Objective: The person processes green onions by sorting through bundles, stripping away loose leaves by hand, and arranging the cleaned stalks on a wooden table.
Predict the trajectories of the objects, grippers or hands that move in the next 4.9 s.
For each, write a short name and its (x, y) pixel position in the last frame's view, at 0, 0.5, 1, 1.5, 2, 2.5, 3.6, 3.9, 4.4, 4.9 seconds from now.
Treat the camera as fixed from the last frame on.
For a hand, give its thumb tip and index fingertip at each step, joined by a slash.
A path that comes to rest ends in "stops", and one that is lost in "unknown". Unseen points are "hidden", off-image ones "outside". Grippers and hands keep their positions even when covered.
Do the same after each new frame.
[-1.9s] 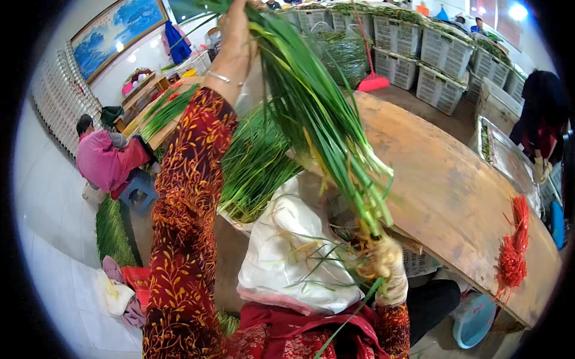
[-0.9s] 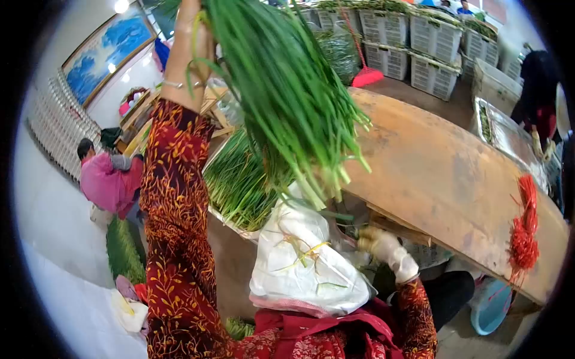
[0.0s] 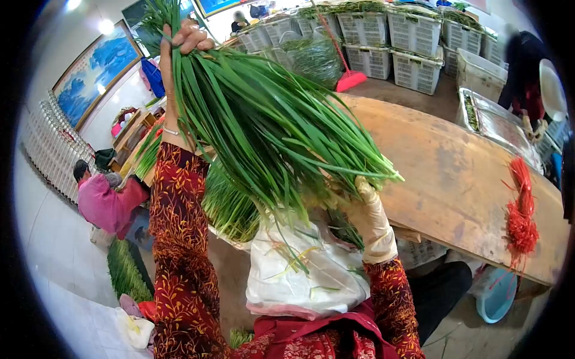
bunch of green onions: (270, 121) (251, 137) (237, 129) (227, 136) (217, 136) (252, 122) (271, 159) (252, 163) (238, 194) (267, 179)
left hand: (166, 27)/(174, 42) (160, 38)/(165, 56) (164, 32)/(166, 53) (147, 45)/(154, 60) (147, 47)/(153, 61) (214, 1)/(238, 25) (222, 60)/(233, 67) (195, 80)/(199, 87) (189, 132)/(194, 136) (211, 109)/(215, 115)
right hand: (358, 179)/(343, 161) (330, 255)/(328, 256) (315, 165)/(320, 160) (372, 210)/(368, 213) (337, 252)/(339, 248) (269, 139)/(307, 77) (350, 215)/(341, 212) (387, 249)/(382, 255) (290, 209)/(290, 196) (332, 200)/(337, 193)

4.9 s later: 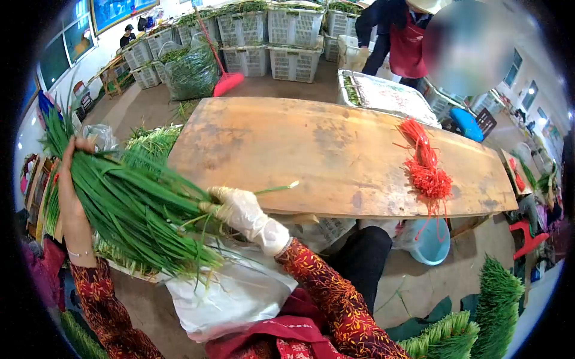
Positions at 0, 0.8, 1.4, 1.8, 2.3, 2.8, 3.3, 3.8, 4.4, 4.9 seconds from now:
bunch of green onions: (135, 202) (168, 266) (169, 263) (166, 269) (162, 267) (155, 265) (160, 270) (149, 256) (157, 258) (163, 261)
left hand: (76, 141)/(80, 147) (101, 250)/(107, 245) (104, 255)/(112, 249) (105, 256)/(108, 252) (106, 265)/(105, 250) (98, 249)/(102, 250) (112, 266)/(103, 252) (92, 226)/(100, 221) (107, 251)/(105, 242) (104, 259)/(110, 254)
right hand: (204, 206)/(209, 198) (237, 195)/(232, 200) (250, 206)/(252, 197) (266, 173)/(258, 177) (206, 231)/(203, 236) (232, 233)/(232, 234) (257, 232)/(259, 242) (201, 190)/(204, 201) (196, 226)/(197, 232) (254, 224)/(248, 222)

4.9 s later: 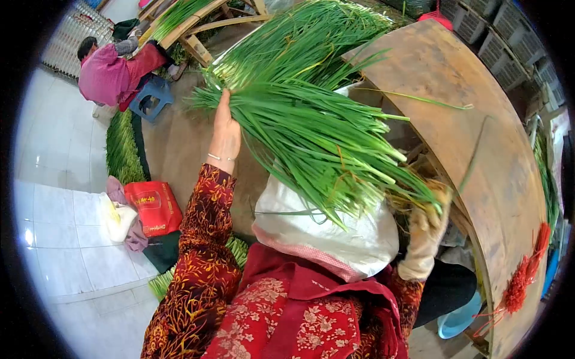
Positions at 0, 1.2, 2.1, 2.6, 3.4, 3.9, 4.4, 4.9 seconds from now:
bunch of green onions: (305, 139) (304, 135) (310, 138) (305, 128) (310, 132) (308, 138) (307, 133) (298, 127)
left hand: (225, 90)/(238, 90) (242, 105)/(242, 94) (243, 102)/(249, 92) (219, 95)/(236, 92) (242, 109)/(244, 96) (232, 107)/(238, 99) (221, 99)/(235, 99) (205, 84)/(212, 87)
right hand: (448, 201)/(444, 193) (400, 181)/(388, 176) (447, 224)/(439, 229) (392, 147)/(383, 146) (407, 182)/(397, 174) (416, 195)/(412, 207) (400, 144)/(383, 151) (425, 181)/(415, 185)

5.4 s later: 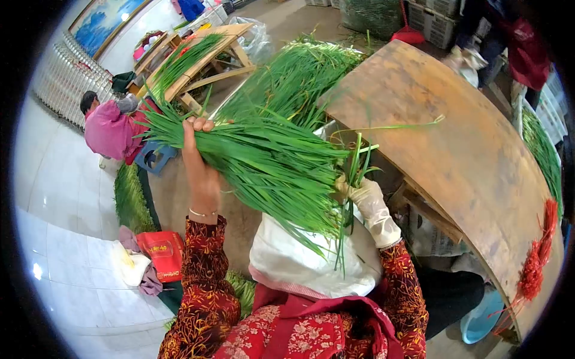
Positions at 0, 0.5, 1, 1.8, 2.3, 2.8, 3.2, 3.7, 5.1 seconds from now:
bunch of green onions: (270, 166) (271, 158) outside hidden hidden (473, 108) (453, 113) stops
left hand: (185, 123)/(195, 122) (171, 96)/(182, 100) unknown
right hand: (339, 184)/(341, 181) (368, 223)/(374, 222) (416, 133)/(422, 125) (448, 183)/(440, 161) (385, 246)/(395, 227) (393, 247)/(395, 238) (397, 249)/(400, 244) (482, 206)/(488, 190) (476, 154)/(474, 137)

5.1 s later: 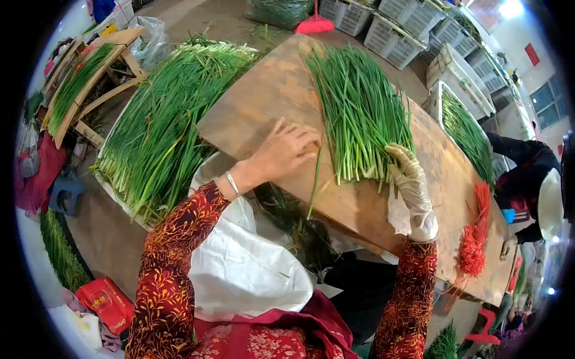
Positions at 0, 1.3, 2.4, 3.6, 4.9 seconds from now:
left hand: (312, 155)/(316, 140) (342, 144)/(355, 130) (343, 142)/(359, 130) (390, 131)/(401, 120) (401, 143)/(409, 128)
right hand: (392, 166)/(390, 149) (395, 261)/(391, 260) (323, 215)/(320, 210) (399, 135)/(408, 127) (383, 264)/(389, 247)

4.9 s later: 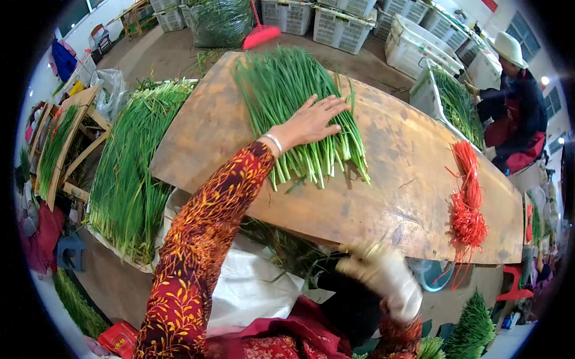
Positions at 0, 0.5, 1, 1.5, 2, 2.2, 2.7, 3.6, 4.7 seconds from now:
left hand: (339, 129)/(346, 110) (324, 135)/(339, 117) (320, 133)/(338, 114) (320, 133)/(337, 112) (324, 131)/(336, 110) (325, 131)/(336, 111) (258, 213)/(264, 187) (109, 222)/(97, 215) (126, 235)/(106, 221)
right hand: (340, 263)/(346, 244) (334, 162)/(339, 154) (342, 147)/(338, 140) (327, 134)/(334, 131) (345, 138)/(342, 144) (339, 262)/(327, 261) (358, 159)/(360, 147) (229, 244)/(229, 232) (225, 252)/(222, 247)

